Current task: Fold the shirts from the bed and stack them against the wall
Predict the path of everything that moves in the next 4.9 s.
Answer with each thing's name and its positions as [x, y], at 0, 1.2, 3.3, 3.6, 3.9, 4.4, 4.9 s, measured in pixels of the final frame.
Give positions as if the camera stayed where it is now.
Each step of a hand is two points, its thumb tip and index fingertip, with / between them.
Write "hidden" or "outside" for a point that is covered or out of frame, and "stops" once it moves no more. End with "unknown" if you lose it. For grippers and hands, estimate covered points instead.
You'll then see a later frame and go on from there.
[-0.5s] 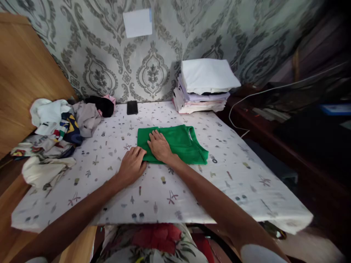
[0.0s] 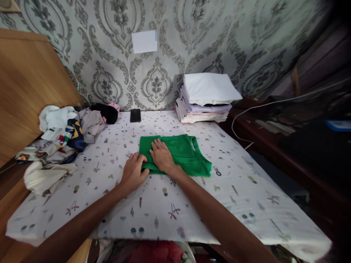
green shirt: [177, 155] [177, 155] [187, 153] [185, 154] [182, 153] stops
left hand: [143, 167]/[146, 164] [148, 135]/[145, 136] [201, 151]/[198, 141] [193, 150]/[197, 147] [171, 132]/[170, 135] [171, 134]/[168, 135] [174, 170]/[181, 170]
right hand: [150, 149]/[151, 142] [150, 151]/[154, 141] [211, 138]/[205, 134] [195, 143]/[192, 136] [186, 145]/[185, 136] [181, 142]/[184, 136] [183, 143]/[185, 136]

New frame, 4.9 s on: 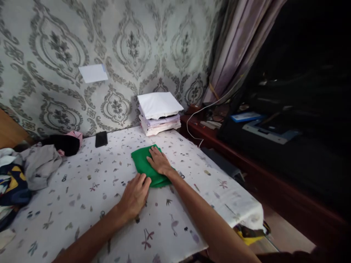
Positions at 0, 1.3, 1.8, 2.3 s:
green shirt: [149, 165] [168, 144] [170, 138] [172, 137]
left hand: [143, 188]/[151, 185] [155, 137]/[151, 136] [141, 161]/[139, 160] [119, 179]/[119, 178]
right hand: [147, 157]/[150, 149] [176, 141]/[177, 137] [177, 133]/[178, 133] [177, 127]/[182, 124]

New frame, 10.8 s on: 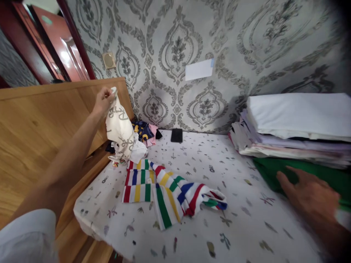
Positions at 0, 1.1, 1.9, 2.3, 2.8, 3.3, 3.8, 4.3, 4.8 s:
multicolor striped shirt: [170, 191] [200, 216] [182, 187] [183, 184] [184, 184] [181, 200] [180, 207] [177, 207] [176, 208]
right hand: [279, 172]/[279, 168] [253, 184]/[258, 188] [228, 165]/[227, 166] [232, 165]/[231, 160] [224, 255]/[207, 242] outside outside [216, 164]/[219, 160] [217, 162]/[218, 163]

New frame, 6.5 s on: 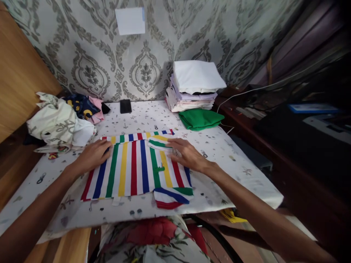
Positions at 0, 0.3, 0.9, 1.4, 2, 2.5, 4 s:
multicolor striped shirt: [137, 167] [139, 165] [139, 152] stops
left hand: [111, 152]/[112, 152] [108, 198]/[113, 193] [107, 150]/[106, 153] [107, 156]/[105, 151] [109, 150]/[111, 145] [121, 152]/[117, 140] [106, 159]/[103, 155]
right hand: [169, 157]/[164, 150] [184, 212]/[174, 199] [179, 141]/[176, 145] [177, 149]/[172, 142] [168, 146]/[164, 142] [151, 149]/[153, 138] [184, 165]/[184, 164]

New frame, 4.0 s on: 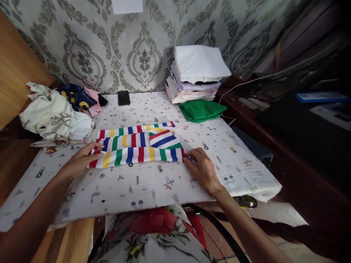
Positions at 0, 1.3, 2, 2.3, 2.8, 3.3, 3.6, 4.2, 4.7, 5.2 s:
multicolor striped shirt: [138, 145] [139, 148] [137, 146] [139, 146] [140, 145] [152, 144] [154, 144] [156, 143] [153, 144] [154, 145]
left hand: [105, 152]/[102, 149] [102, 132]/[108, 133] [95, 130]/[101, 130] [100, 130]/[101, 130] [102, 129]/[101, 128] [142, 125]/[141, 125] [147, 124]/[145, 126] [145, 150]/[146, 138] [127, 128]/[129, 128] [132, 128]/[129, 127]
right hand: [185, 157]/[185, 156] [167, 127]/[164, 126] [154, 133]/[151, 131] [91, 179]/[95, 171] [101, 165]/[99, 165] [143, 159]/[150, 157] [147, 161]/[154, 159] [143, 140]/[138, 135] [136, 137]/[135, 130] [134, 140]/[136, 129]

